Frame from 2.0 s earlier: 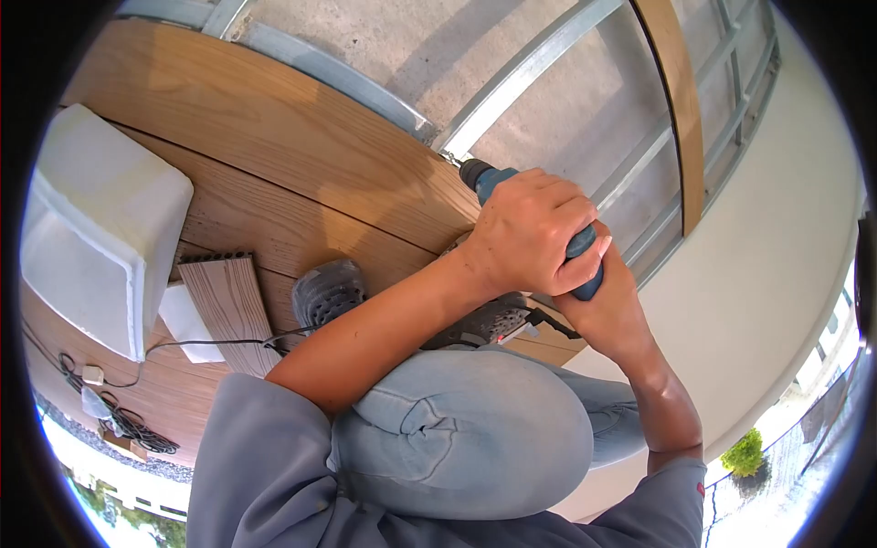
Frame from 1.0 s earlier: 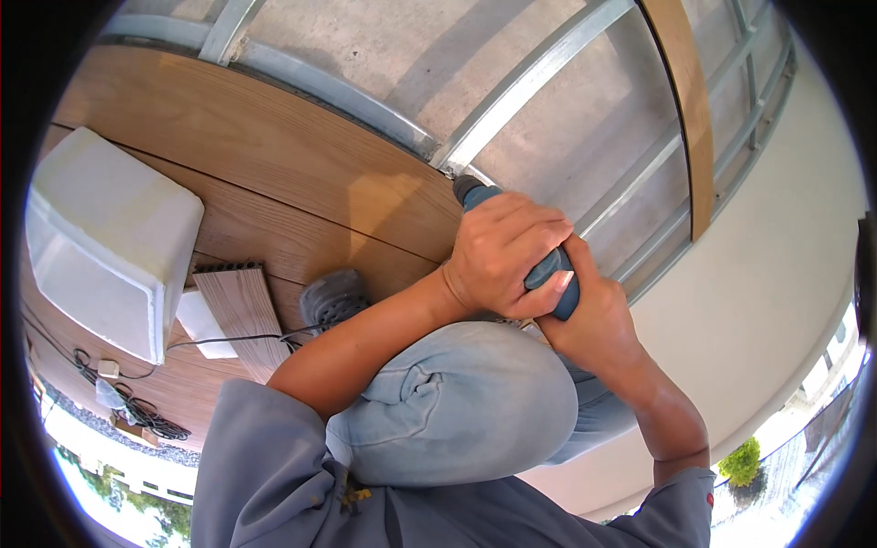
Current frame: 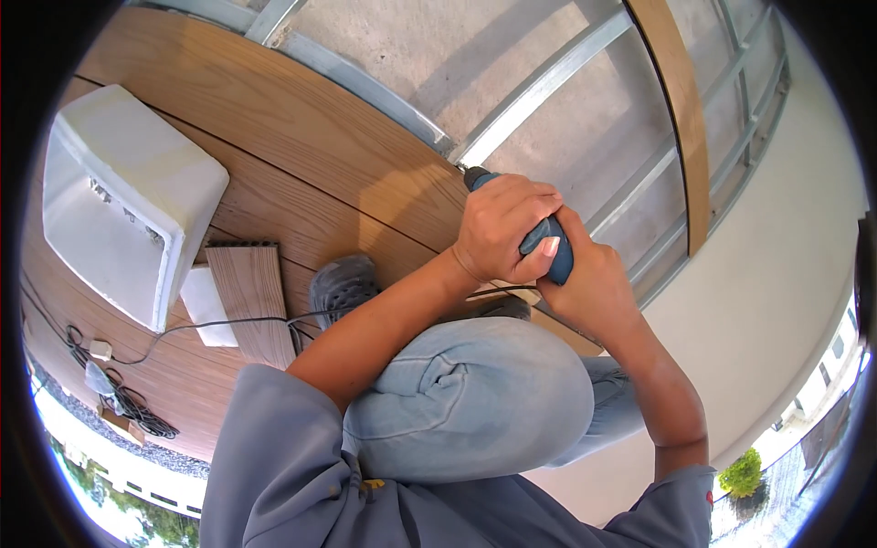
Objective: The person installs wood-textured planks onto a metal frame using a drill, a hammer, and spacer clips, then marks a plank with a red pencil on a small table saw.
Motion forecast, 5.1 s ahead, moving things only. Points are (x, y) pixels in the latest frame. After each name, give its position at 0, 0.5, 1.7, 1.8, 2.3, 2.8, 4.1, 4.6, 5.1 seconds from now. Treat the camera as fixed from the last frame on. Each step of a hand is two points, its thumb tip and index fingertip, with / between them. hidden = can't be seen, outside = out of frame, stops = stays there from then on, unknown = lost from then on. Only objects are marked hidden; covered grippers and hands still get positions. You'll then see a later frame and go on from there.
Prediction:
blue corded electric drill: (528, 226) (546, 230) (255, 129) (246, 135) (289, 142) (297, 147) stops
white plastic tub of fasteners: (129, 205) (129, 205) (53, 254) (63, 253) (82, 270) (77, 264) stops
claw hammer with pale handle: hidden hidden hidden hidden hidden hidden (502, 209) (473, 209) (453, 157)
small metal spacer clip: hidden hidden hidden hidden hidden hidden (55, 296) (254, 22) (259, 33)
left hand: (557, 236)/(557, 201) (566, 208)/(563, 188) (99, 265)/(86, 269) (104, 268)/(90, 269) (109, 263)/(116, 261) (123, 225)/(116, 223) (68, 266)/(69, 254) (254, 12)/(263, 6) (253, 29)/(261, 27)
right hand: (546, 272)/(556, 208) (550, 252)/(560, 195) (286, 140)/(262, 147) (270, 148)/(250, 151) (330, 150)/(309, 154) (444, 194)/(454, 194) (515, 240)/(520, 222) (489, 250)/(498, 229) (460, 196)/(467, 179)

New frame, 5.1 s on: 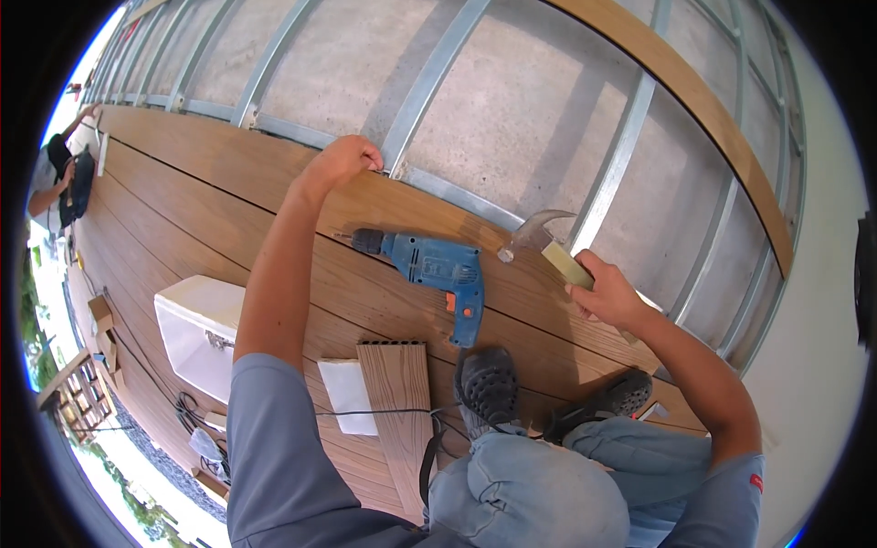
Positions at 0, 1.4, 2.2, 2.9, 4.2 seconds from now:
claw hammer with pale handle: (559, 258) (422, 106) (385, 136) (420, 139) (563, 317)
left hand: (370, 166)/(376, 164) (309, 215)/(307, 192) (308, 218)/(305, 195) (305, 219)/(303, 198) (246, 308)/(242, 307)
right hand: (571, 288)/(574, 274) (421, 107)/(417, 101) (390, 124)/(390, 135) (433, 146)/(428, 144) (461, 270)/(462, 266)

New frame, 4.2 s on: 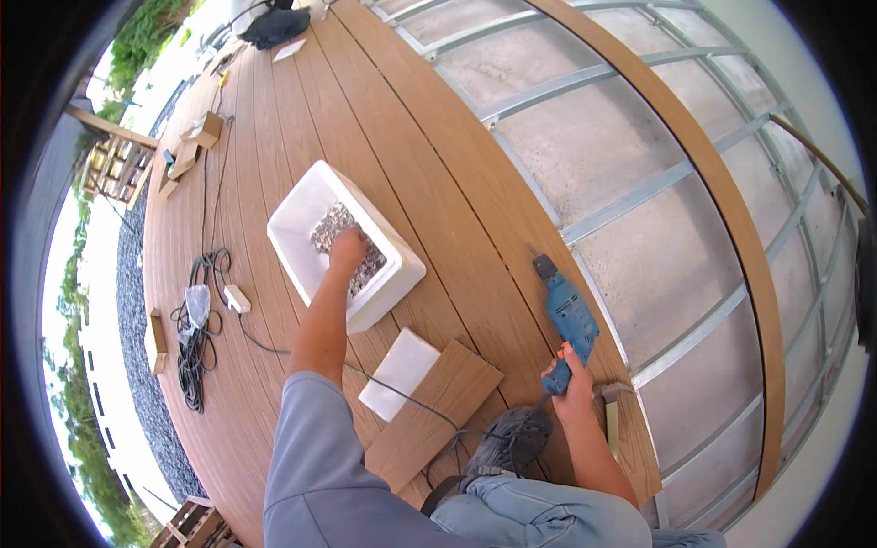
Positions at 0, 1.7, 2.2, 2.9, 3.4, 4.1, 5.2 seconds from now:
blue corded electric drill: (570, 318) (641, 334) (637, 253) (615, 212) (607, 200) (601, 204) (592, 205)
small screw: hidden (548, 282) (573, 240) (568, 226) (565, 217) (560, 220) (556, 218)
left hand: (365, 239)/(361, 237) (536, 271)/(545, 280) (575, 243)/(580, 242) (524, 220)/(520, 212) (504, 219)/(508, 197) (505, 225)/(509, 200) (505, 229)/(510, 201)
right hand: (570, 340)/(567, 340) (648, 389)/(655, 362) (651, 288)/(653, 258) (643, 237)/(630, 201) (647, 226)/(624, 191) (646, 236)/(620, 196) (643, 238)/(612, 198)

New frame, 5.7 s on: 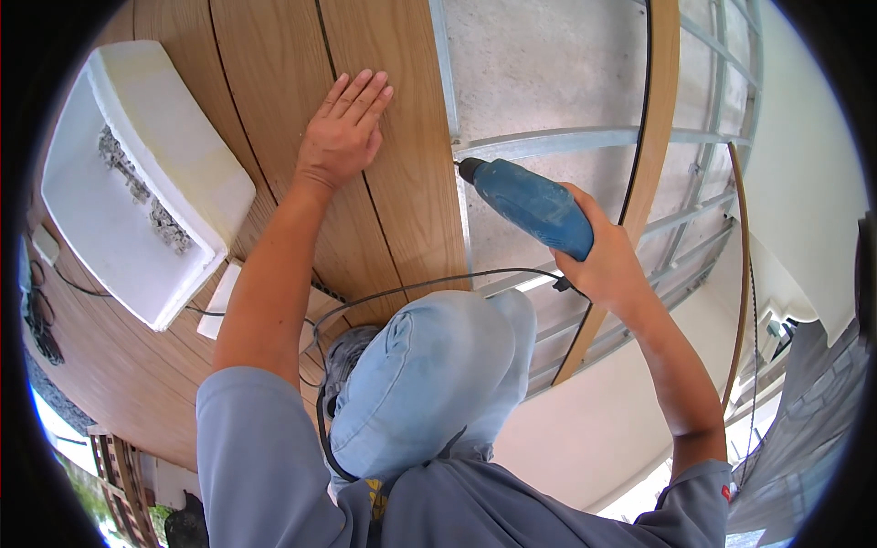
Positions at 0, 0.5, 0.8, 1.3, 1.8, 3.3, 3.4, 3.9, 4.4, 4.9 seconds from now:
blue corded electric drill: (532, 208) (538, 227) (545, 256) (545, 275) (548, 281) (558, 285) (558, 286) (524, 265) (494, 249) (502, 229)
small screw: (455, 163) hidden hidden hidden hidden (467, 180) (469, 183) (448, 170) (464, 164) (469, 157)
left hand: (368, 118)/(392, 84) (368, 118)/(393, 84) (357, 125)/(383, 91) (382, 126)/(403, 103) (437, 171)/(438, 162) (466, 168)/(464, 174) (467, 171)/(465, 177) (452, 171)/(451, 167) (439, 214)/(459, 171) (539, 269)/(553, 236)
right hand: (561, 248)/(562, 183) (560, 268)/(567, 210) (550, 298)/(572, 256) (544, 313)/(554, 285) (542, 315)/(546, 289) (569, 335)/(556, 306) (569, 335)/(557, 305) (531, 325)/(554, 267) (513, 315)/(535, 247) (499, 302)/(527, 241)

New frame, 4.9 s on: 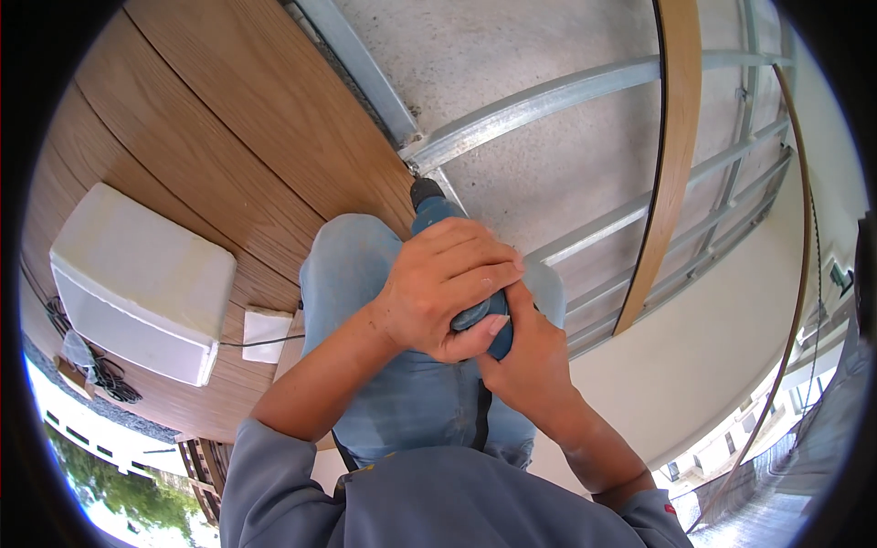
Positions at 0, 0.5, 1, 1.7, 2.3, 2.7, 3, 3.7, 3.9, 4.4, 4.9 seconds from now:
blue corded electric drill: (462, 260) (465, 256) (456, 247) (498, 305) (495, 450) outside outside (370, 262) (353, 258) (334, 260) (367, 314)
red pencil: hidden hidden hidden hidden hidden (460, 362) (460, 362) (460, 362) (460, 362) (464, 353) (477, 346)
left hand: (499, 314)/(520, 266) (502, 303)/(517, 257) (494, 297)/(500, 249) (528, 325)/(527, 260) (482, 437)/(514, 407) unknown
right hand: (473, 335)/(503, 259) (484, 327)/(516, 254) (479, 323)/(502, 246) (500, 342)/(537, 271) (497, 450)/(538, 422) (543, 358)/(546, 349) (532, 342)/(534, 334) (453, 375)/(453, 369) (445, 378)/(446, 375) (457, 363)/(463, 360) (476, 352)/(480, 347)

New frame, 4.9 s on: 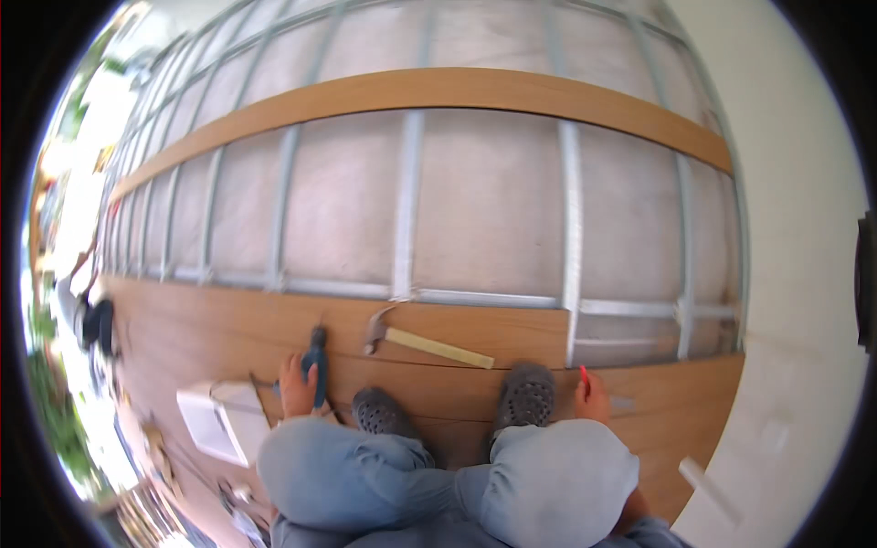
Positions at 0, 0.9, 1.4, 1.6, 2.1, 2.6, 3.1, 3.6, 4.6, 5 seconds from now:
short wood-textured plank: hidden (361, 450) (378, 461) (354, 464) (328, 506) hidden hidden outside outside (205, 0)
red pencil: (584, 379) (608, 278) (591, 275) (575, 248) (623, 221) hidden hidden hidden hidden hidden
left hand: (322, 361)/(307, 346) (392, 464)/(344, 468) (372, 487)/(368, 485) (365, 494)/(370, 494) (331, 535)/(344, 541) outside unknown
right hand: (585, 387)/(589, 378) (604, 292)/(603, 289) (583, 281)/(583, 279) (572, 253)/(575, 253) (601, 192)/(600, 202) unknown

